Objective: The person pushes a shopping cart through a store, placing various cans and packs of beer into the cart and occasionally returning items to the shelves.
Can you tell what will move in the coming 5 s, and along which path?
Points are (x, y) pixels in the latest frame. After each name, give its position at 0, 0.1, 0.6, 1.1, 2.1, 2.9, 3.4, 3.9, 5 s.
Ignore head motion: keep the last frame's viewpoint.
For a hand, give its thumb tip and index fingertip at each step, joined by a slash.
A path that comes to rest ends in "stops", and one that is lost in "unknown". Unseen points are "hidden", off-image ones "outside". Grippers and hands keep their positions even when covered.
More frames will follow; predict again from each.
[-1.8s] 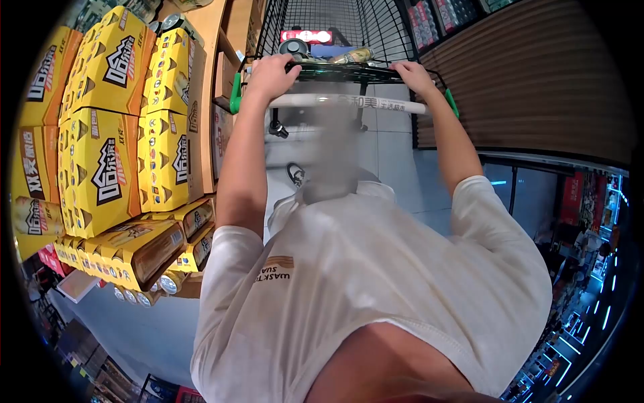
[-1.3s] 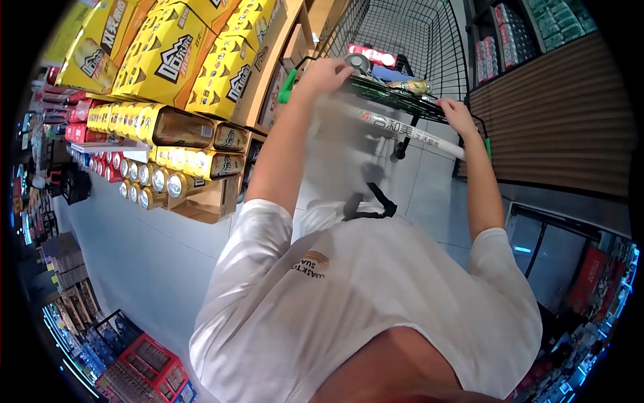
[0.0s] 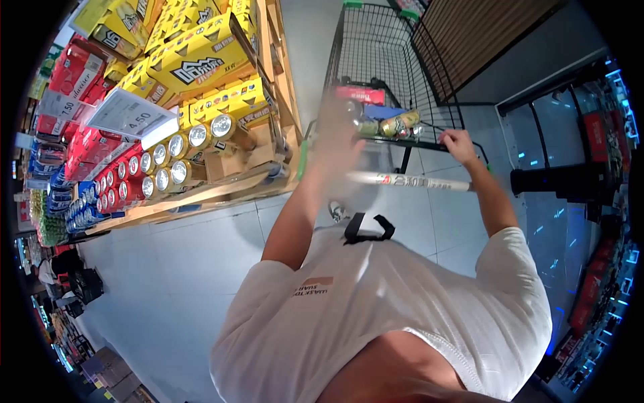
black wire shopping cart: (387, 99) (389, 100) (399, 102) (388, 58) outside outside outside stops
pale green beer can: (368, 128) (368, 128) (368, 128) (368, 128) (368, 128) (331, 63) (312, 35) outside outside
left hand: (361, 145)/(353, 136) (363, 156)/(355, 147) (389, 174)/(380, 155) (388, 108)/(379, 93) (329, 1)/(323, 1) outside outside outside outside
right hand: (443, 138)/(442, 141) (444, 147)/(444, 149) (456, 146)/(456, 149) (447, 92)/(448, 95) outside/(375, 3) outside (310, 9)/(297, 6) outside outside

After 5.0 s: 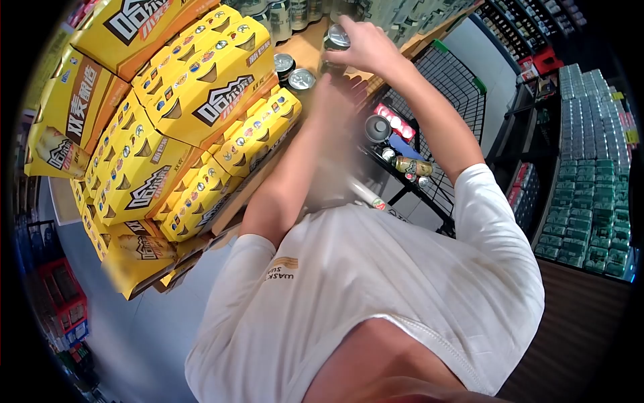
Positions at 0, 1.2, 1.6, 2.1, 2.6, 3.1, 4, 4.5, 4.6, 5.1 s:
black wire shopping cart: (423, 131) (410, 137) (419, 170) (387, 233) (318, 288) (270, 346) (207, 360) (163, 347) (159, 344) (142, 344)
pale green beer can: (336, 48) (307, 55) (307, 55) hidden hidden hidden hidden hidden hidden hidden
gold beer can: (413, 166) (413, 166) (413, 166) (413, 166) (413, 166) (413, 166) (413, 166) (413, 166) (198, 333) (196, 319)
left hand: (329, 71)/(350, 68) (381, 185)/(368, 182) (378, 201)/(368, 194) (346, 262)/(340, 251) (282, 333)/(277, 324) (236, 362)/(235, 356) (182, 344)/(188, 338) (149, 322)/(155, 323) (145, 319)/(150, 319) (127, 316)/(129, 307)
right hand: (328, 56)/(340, 27) (425, 166)/(426, 166) (433, 222)/(439, 216) (410, 273)/(420, 262) (357, 353)/(363, 348) (300, 380)/(309, 378) (219, 385)/(228, 387) (196, 355)/(204, 353) (196, 341)/(205, 338) (195, 327)/(200, 320)

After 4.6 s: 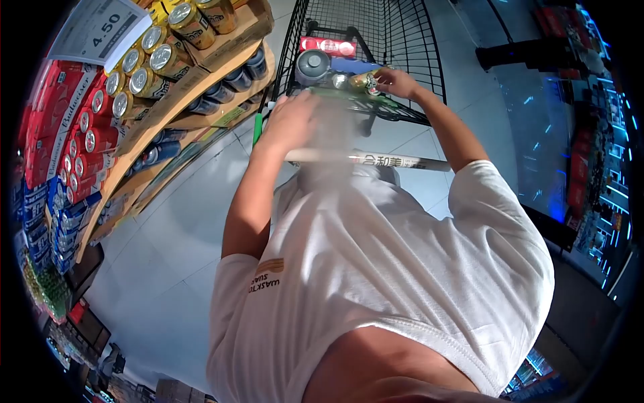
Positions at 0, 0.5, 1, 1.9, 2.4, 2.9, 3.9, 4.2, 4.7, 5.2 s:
black wire shopping cart: (354, 60) (355, 104) (324, 123) (242, 211) (267, 168) (281, 152) (300, 161) (305, 151) (285, 152) (204, 184)
gold beer can: (364, 81) (354, 113) (347, 126) (124, 224) (105, 108) (153, 70) hidden hidden hidden hidden
red Budweiser can: (328, 162) (328, 162) (328, 162) (328, 162) (328, 162) (328, 162) (328, 162) (330, 155) (324, 159) (293, 202)
left hand: (314, 118)/(315, 101) (299, 155)/(283, 142) (264, 180)/(269, 161) (144, 150)/(191, 142) (192, 116)/(214, 104) (250, 177)/(244, 164) (217, 168)/(207, 154) (213, 175)/(208, 161) (206, 184)/(201, 179) (178, 204)/(170, 195)
right hand: (377, 86)/(375, 76) (365, 119)/(353, 99) (360, 137)/(361, 114) (236, 98)/(250, 77) (174, 47)/outside (188, 50)/(209, 13) (341, 178)/(349, 168) (326, 159)/(337, 157) (321, 167)/(335, 162) (306, 206)/(325, 201)

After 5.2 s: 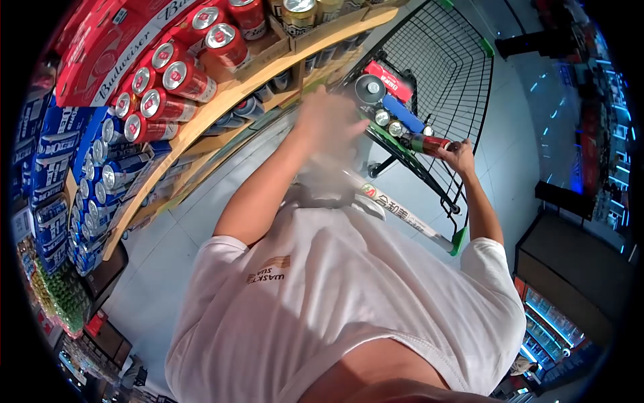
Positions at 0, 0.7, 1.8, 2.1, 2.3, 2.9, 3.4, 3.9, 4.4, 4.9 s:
black wire shopping cart: (411, 101) (385, 146) (385, 146) (373, 140) (380, 149) (388, 139) (381, 160) (372, 195) (348, 198) (308, 201)
red Budweiser can: (433, 146) (340, 128) (255, 22) (261, 24) stops
left hand: (365, 124)/(343, 117) (272, 95)/(315, 108) (271, 49)/(271, 31) (302, 86)/(314, 75) (319, 119)/(321, 109) (326, 160)/(329, 148) (313, 183)/(319, 167) (299, 218)/(302, 203) (253, 233)/(265, 212) (238, 221)/(244, 207)
right hand: (439, 151)/(449, 148) (374, 117)/(371, 54) (255, 40)/(251, 0) (259, 39)/(253, 4) (269, 35)/outside (421, 210)/(419, 205) (412, 221)/(414, 215) (398, 250)/(400, 243) (365, 264)/(369, 257) (347, 252)/(354, 244)

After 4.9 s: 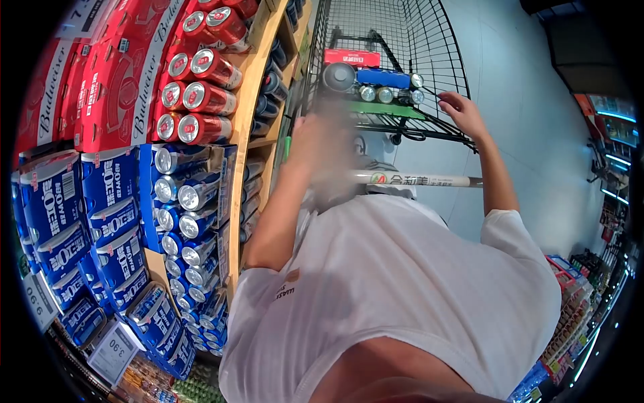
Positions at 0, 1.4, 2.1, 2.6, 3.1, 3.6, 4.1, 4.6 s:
black wire shopping cart: (380, 76) (391, 64) (386, 64) (385, 63) (356, 85) stops
blue beer multipack: (383, 79) (379, 79) (378, 76) (388, 66) (375, 43) (229, 134) (144, 218) (123, 273)
left hand: (341, 135)/(337, 121) (338, 132)/(342, 118) (336, 136)/(339, 119) (334, 133)/(333, 118) (346, 114)/(312, 62) (202, 153)/(188, 120) (262, 215)/(267, 190) (155, 289)/(153, 253)
right hand: (441, 103)/(440, 96) (390, 88)/(384, 72) (384, 85)/(379, 68) (401, 79)/(395, 59) (426, 60)/(406, 9) (267, 164)/(131, 226) (140, 370)/(80, 270) (129, 321)/(94, 317)

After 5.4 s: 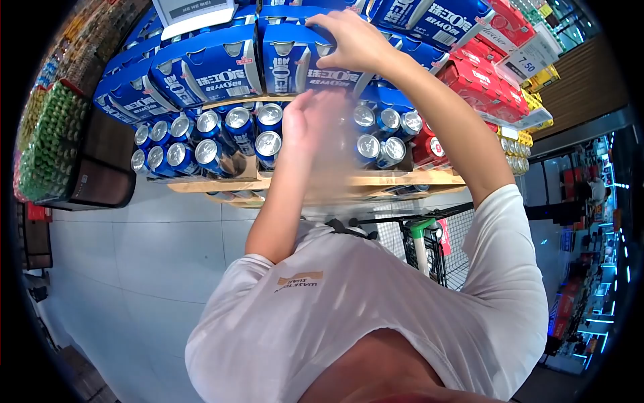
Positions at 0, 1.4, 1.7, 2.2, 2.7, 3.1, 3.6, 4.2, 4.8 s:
black wire shopping cart: (450, 244) (450, 244) (450, 244) (484, 251) (497, 234) (509, 237) (523, 231) stops
red Budweiser multipack: (444, 236) (444, 236) (444, 236) (448, 232) (456, 232) (483, 253) (519, 225) (528, 166) (543, 140)
left hand: (311, 92)/(329, 90) (397, 147)/(413, 152) (452, 237)/(453, 236) (448, 250)/(453, 242) (457, 244)/(463, 238) (464, 239)/(473, 237) (497, 213)/(506, 202) (511, 172)/(513, 172) (538, 135)/(557, 160)
right hand: (324, 64)/(309, 25) (506, 151)/(507, 144) (491, 225)/(493, 220) (441, 242)/(452, 230) (449, 237)/(459, 229) (483, 257)/(490, 255) (539, 240)/(533, 232) (540, 184)/(547, 154) (550, 98)/(535, 94)

